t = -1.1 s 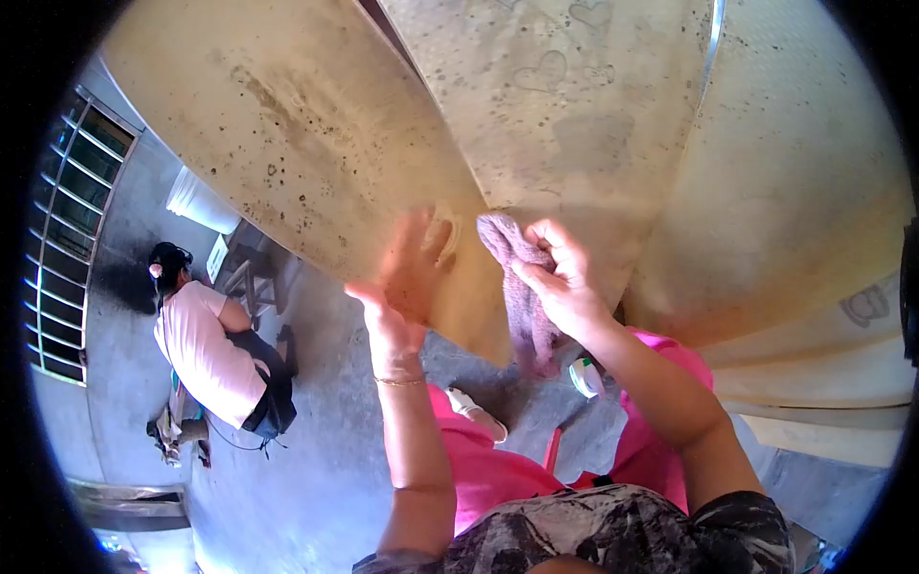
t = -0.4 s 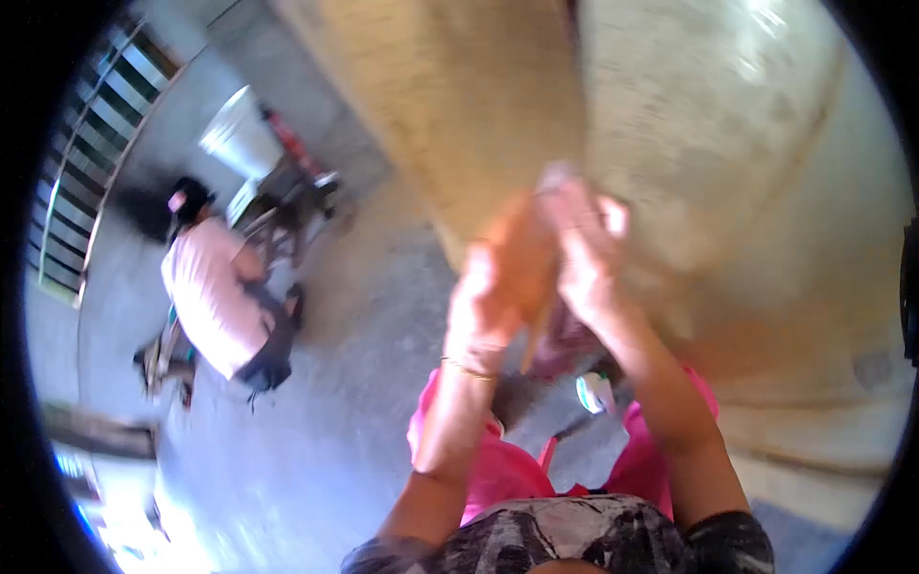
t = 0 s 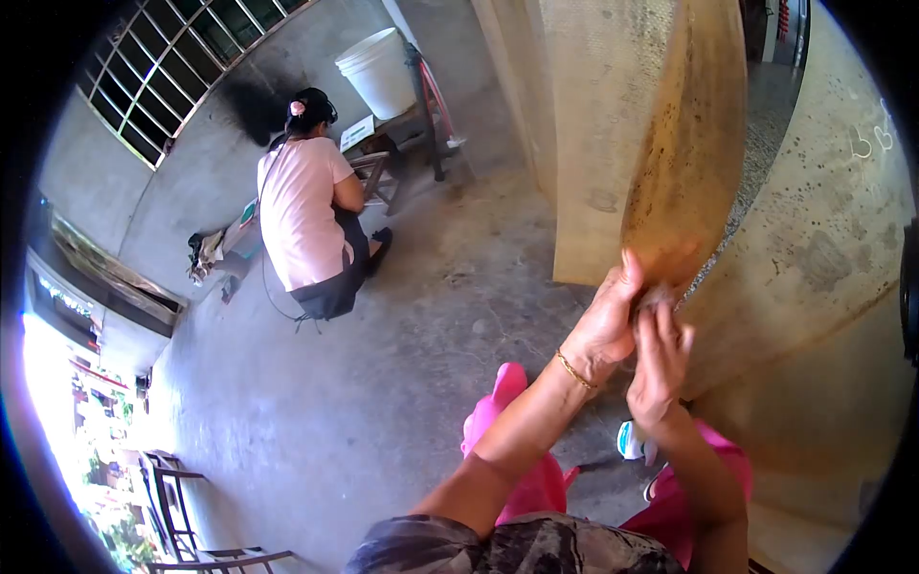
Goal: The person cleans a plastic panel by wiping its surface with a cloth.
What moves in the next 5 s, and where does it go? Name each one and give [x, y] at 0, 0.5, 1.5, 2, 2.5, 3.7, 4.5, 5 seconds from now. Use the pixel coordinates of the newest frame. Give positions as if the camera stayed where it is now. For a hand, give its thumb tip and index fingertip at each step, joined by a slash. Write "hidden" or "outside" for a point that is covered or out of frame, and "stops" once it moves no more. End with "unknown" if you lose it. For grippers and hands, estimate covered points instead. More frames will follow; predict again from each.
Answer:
pinkish-purple cloth: [656, 301] [650, 277] [650, 312] [669, 254] [653, 310] [648, 305] [648, 289] [661, 330]
yellowed translucent plastic curtain strip: [689, 143] [688, 122] [682, 147] [702, 137] [688, 150] [655, 146] stops
left hand: [624, 250]/[676, 242] [601, 233]/[683, 243] [594, 243]/[682, 245] [608, 244]/[689, 239] [605, 236]/[676, 243] [587, 225]/[669, 229] [580, 222]/[656, 222] [648, 298]/[651, 257]
right hand: [647, 344]/[650, 307] [652, 312]/[645, 280] [646, 341]/[641, 313] [665, 298]/[658, 256] [642, 347]/[641, 315] [638, 349]/[635, 312] [644, 324]/[641, 293] [678, 319]/[681, 274]

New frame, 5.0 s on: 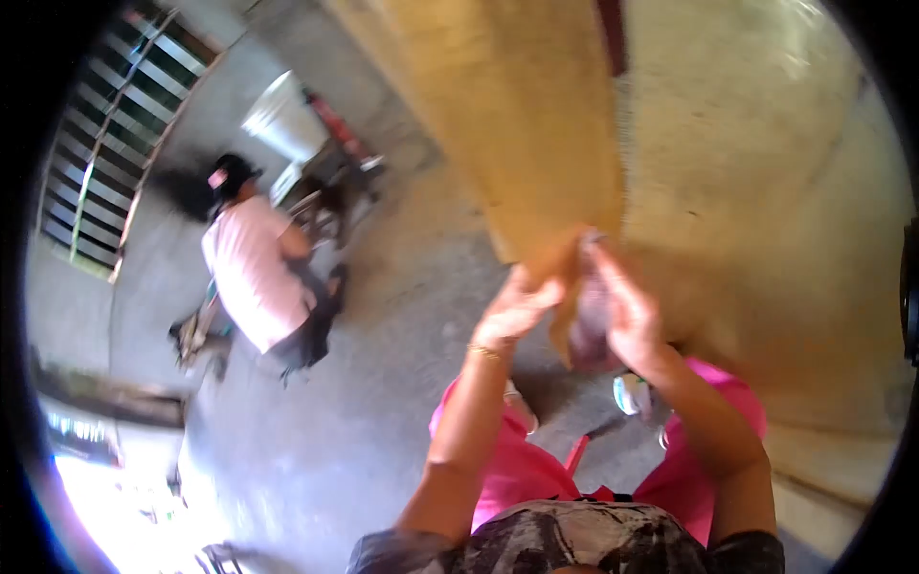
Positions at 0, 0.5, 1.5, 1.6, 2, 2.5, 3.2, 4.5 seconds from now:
pinkish-purple cloth: [589, 309] [635, 278] [623, 279] [620, 273] [598, 241] [583, 295] [578, 283] [624, 250]
yellowed translucent plastic curtain strip: [524, 129] [551, 162] [573, 181] [562, 163] [540, 160] [550, 166] [557, 174] [551, 154]
left hand: [557, 288]/[562, 235] [535, 277]/[544, 237] [563, 283]/[585, 249] [549, 276]/[586, 242] [520, 266]/[597, 232] [497, 248]/[581, 220] [516, 252]/[581, 221] [492, 254]/[591, 231]
right hand: [608, 290]/[593, 248] [662, 251]/[651, 226] [661, 272]/[641, 249] [634, 297]/[622, 269] [584, 283]/[587, 244] [574, 319]/[571, 292] [572, 294]/[566, 267] [626, 233]/[614, 206]

